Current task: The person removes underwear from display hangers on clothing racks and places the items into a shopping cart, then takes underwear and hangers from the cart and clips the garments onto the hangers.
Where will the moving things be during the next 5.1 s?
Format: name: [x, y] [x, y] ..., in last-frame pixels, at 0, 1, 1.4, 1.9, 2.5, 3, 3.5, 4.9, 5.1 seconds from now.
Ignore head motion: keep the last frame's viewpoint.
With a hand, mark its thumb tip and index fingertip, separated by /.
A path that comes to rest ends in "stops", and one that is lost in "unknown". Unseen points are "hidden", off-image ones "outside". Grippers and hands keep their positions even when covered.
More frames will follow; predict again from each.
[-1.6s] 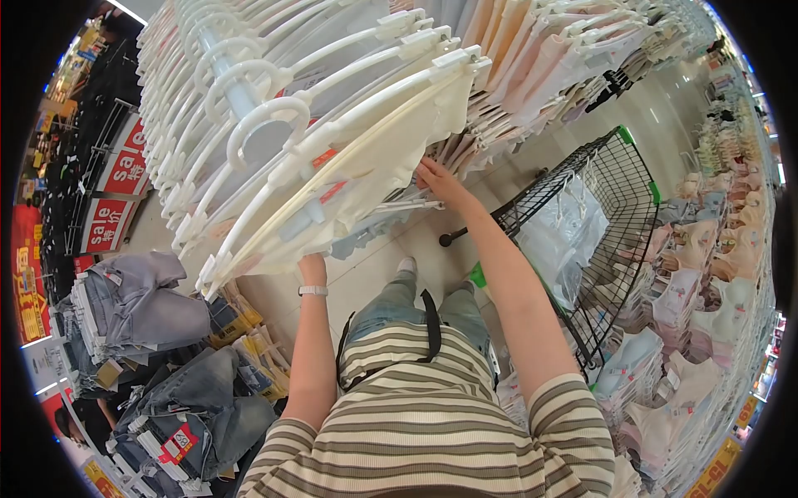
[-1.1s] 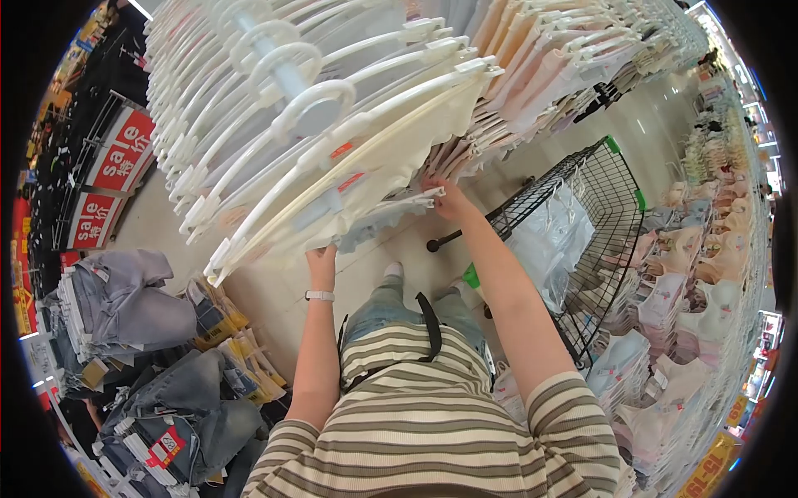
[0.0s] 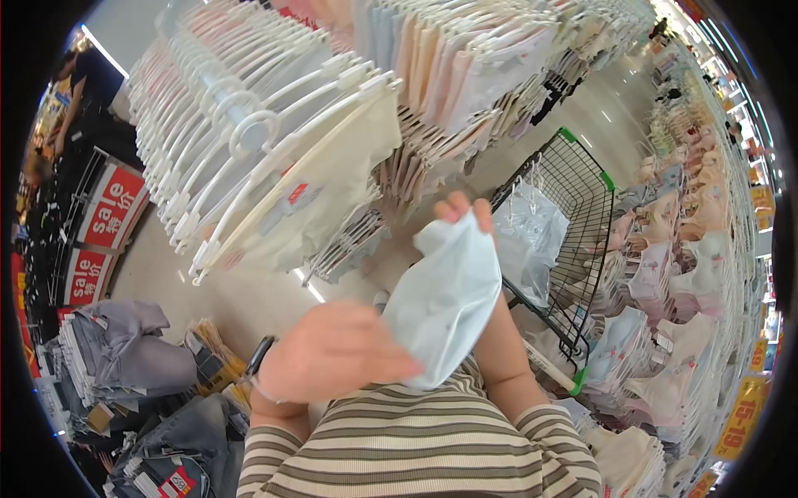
light blue underwear: [445, 296] [402, 276] [410, 267] [435, 259] [445, 264] [485, 247] [565, 234] [560, 274] [560, 279]
clear plastic bag of underwear: [524, 255] [524, 255] [524, 255] [524, 255] [524, 255] [524, 255] [524, 255] [518, 265] [507, 270]
left hand: [387, 359]/[405, 360] [379, 198]/[386, 204] [369, 220]/[369, 209] [404, 256]/[400, 232] [406, 232]/[407, 221] [458, 251]/[481, 229] [546, 244]/[561, 234] [561, 281]/[555, 270] [538, 271]/[536, 254]
right hand: [483, 225]/[487, 236] [501, 282]/[426, 248] [439, 283]/[477, 238] [475, 262]/[507, 237] [501, 265]/[536, 243] [495, 288]/[504, 252] [578, 265]/[583, 247] [561, 286]/[556, 277] [564, 283]/[557, 278]

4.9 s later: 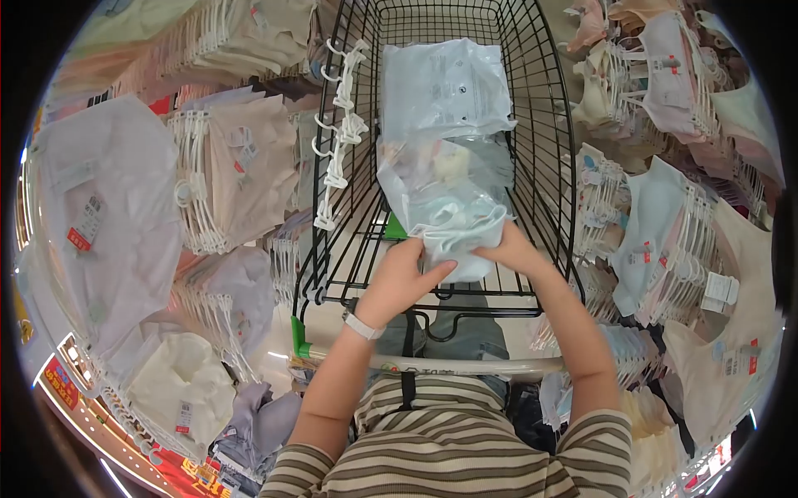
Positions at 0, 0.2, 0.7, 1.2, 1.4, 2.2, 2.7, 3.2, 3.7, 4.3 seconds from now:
light blue underwear: [459, 232] [487, 207] [428, 180] [431, 167] hidden hidden hidden hidden hidden hidden
black wire shopping cart with green corners: [443, 168] [443, 168] [443, 168] [443, 168] [443, 168] [443, 168] [412, 175] [428, 168] [443, 143] [452, 125]
clear plastic bag of underwear: [439, 187] [439, 190] [446, 192] [442, 187] [445, 183] [446, 159] stops
left hand: [447, 268]/[438, 242] [425, 239]/[414, 208] [429, 226]/[414, 193] [421, 232]/[421, 201] [408, 257]/[409, 228] [265, 390]/[247, 384] [257, 364]/[255, 358] [257, 350]/[252, 348] [277, 376]/[247, 379] [378, 365]/[373, 357]
right hand: [470, 250]/[468, 223] [494, 215]/[486, 201] [423, 183]/[424, 179] [429, 179]/[444, 168] [438, 202]/[441, 195] [279, 348]/[276, 336] [292, 361]/[274, 347] [365, 366]/[347, 348] [472, 343]/[474, 330] [478, 303]/[479, 293]

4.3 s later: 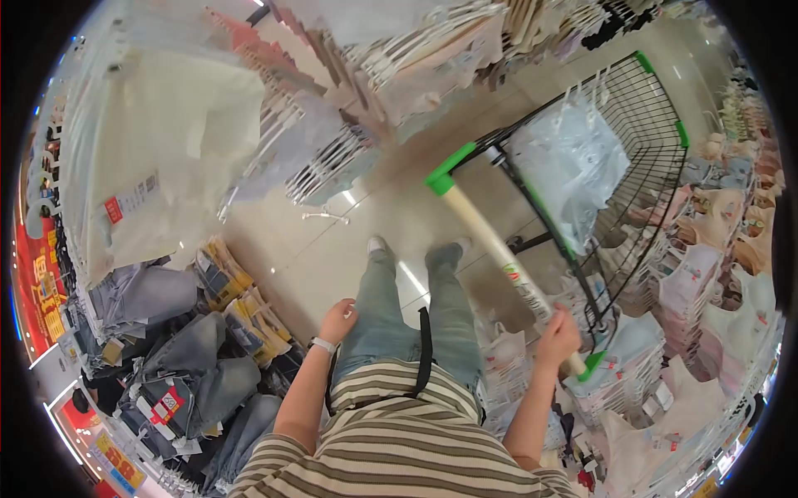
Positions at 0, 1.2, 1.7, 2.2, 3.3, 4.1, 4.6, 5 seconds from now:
white plastic clip hanger: [325, 218] [332, 220] [336, 258] [315, 210] hidden hidden hidden hidden
black wire shopping cart with green corners: [580, 193] [557, 202] [561, 211] [577, 261] [533, 182] [683, 197] [715, 165] [744, 112]
left hand: [356, 313]/[353, 302] [351, 231]/[352, 236] [318, 283]/[319, 284] [269, 282]/[274, 275] [248, 228]/[248, 226] [511, 229]/[501, 225] [580, 173]/[568, 170] unknown
right hand: [559, 313]/[556, 307] [558, 330]/[566, 324] [520, 320]/[540, 316] [498, 338]/[517, 333] [279, 197]/[265, 169] [564, 322]/[560, 322] [628, 258]/[630, 255] [637, 145]/[645, 117]

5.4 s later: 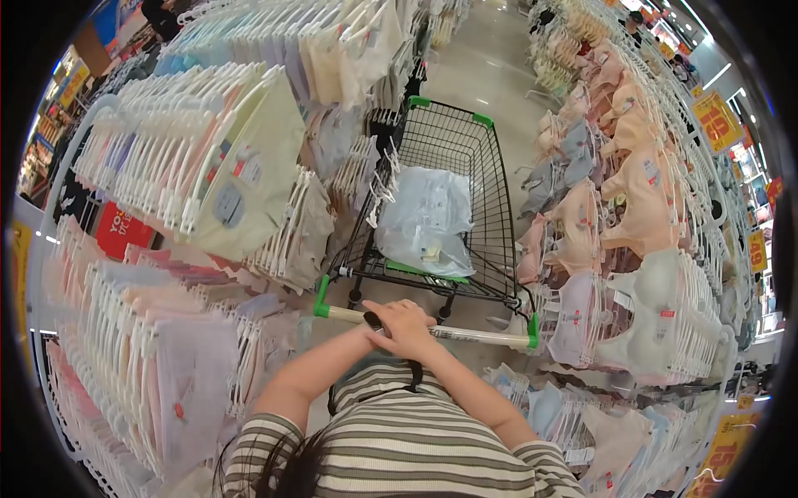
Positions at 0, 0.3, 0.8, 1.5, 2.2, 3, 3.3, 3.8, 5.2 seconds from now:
black wire shopping cart with green corners: [436, 212] [453, 168] [486, 122] [491, 82] [507, 68] [497, 48] [493, 38] [493, 41] [489, 51]
right hand: [370, 336]/[368, 303] [394, 284]/[394, 253] [426, 212]/[422, 191] [442, 136]/[435, 128] [468, 101]/[459, 96] [474, 71]/[467, 65] [479, 56]/[474, 53] [484, 61]/[480, 56] [483, 61]/[479, 53]

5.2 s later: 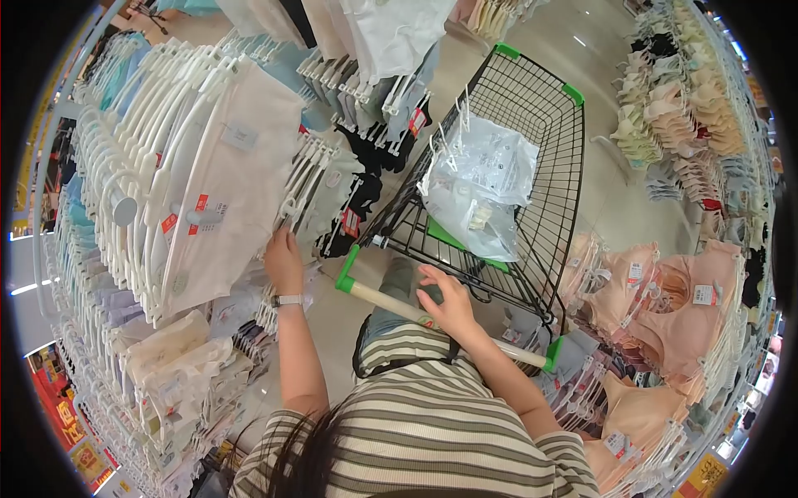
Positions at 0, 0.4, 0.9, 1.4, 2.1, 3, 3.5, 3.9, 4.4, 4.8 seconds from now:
pale green underwear on a white hanger: [324, 199] [331, 196] [453, 190] [477, 246] [482, 254] [517, 288] [491, 264] [462, 269] [453, 274] [414, 258]
left hand: [293, 235]/[285, 224] [300, 227]/[299, 223] [411, 249]/[416, 240] [470, 314]/[486, 301] [496, 355]/[515, 336] [493, 349]/[516, 320] [458, 261]/[455, 248] [481, 301]/[478, 290] [473, 324]/[479, 309] [292, 302]/[299, 281]
right hand: [421, 294]/[426, 267] [424, 293]/[430, 265] [471, 274]/[480, 254] [534, 314]/[535, 298] [542, 247]/[549, 229] [582, 281]/[590, 277] [554, 284]/[559, 275] [509, 306]/[519, 289] [482, 324]/[492, 304] [505, 262]/[543, 228]

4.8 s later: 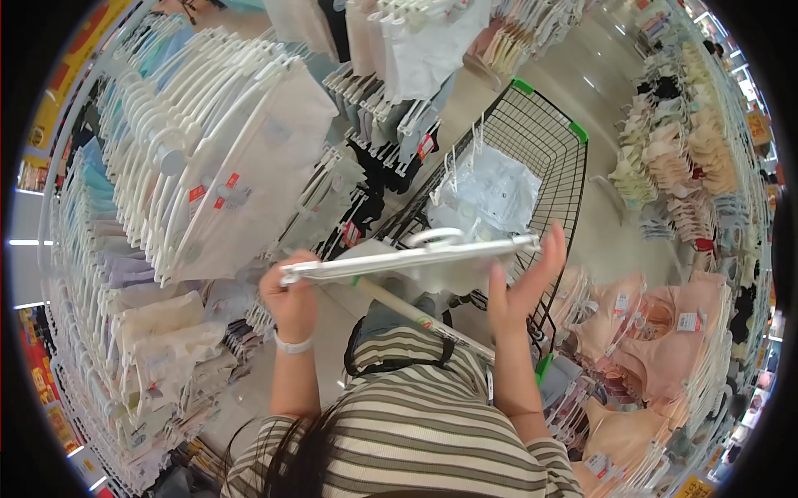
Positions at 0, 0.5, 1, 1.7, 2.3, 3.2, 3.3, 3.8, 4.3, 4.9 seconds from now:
clear plastic bag of underwear: [474, 227] [474, 227] [474, 227] [474, 227] [474, 227] [474, 227] [467, 229] [470, 247] stops
pale green underwear on a white hanger: [418, 264] [346, 223] [324, 222] [332, 210] stops
left hand: [306, 284]/[313, 268] [296, 269]/[291, 270] [285, 269]/[275, 266] [448, 292]/[450, 285] [459, 301]/[464, 293] [442, 278]/[446, 273] [440, 277]/[443, 271] stops
right hand: [502, 266]/[536, 238] [370, 167]/[371, 163] [358, 187]/[362, 170] [381, 315]/[374, 299] [403, 316]/[397, 298] [483, 269]/[481, 264] [475, 265]/[472, 261] [477, 246]/[477, 245] [464, 244]/[465, 242] [450, 238]/[452, 232]

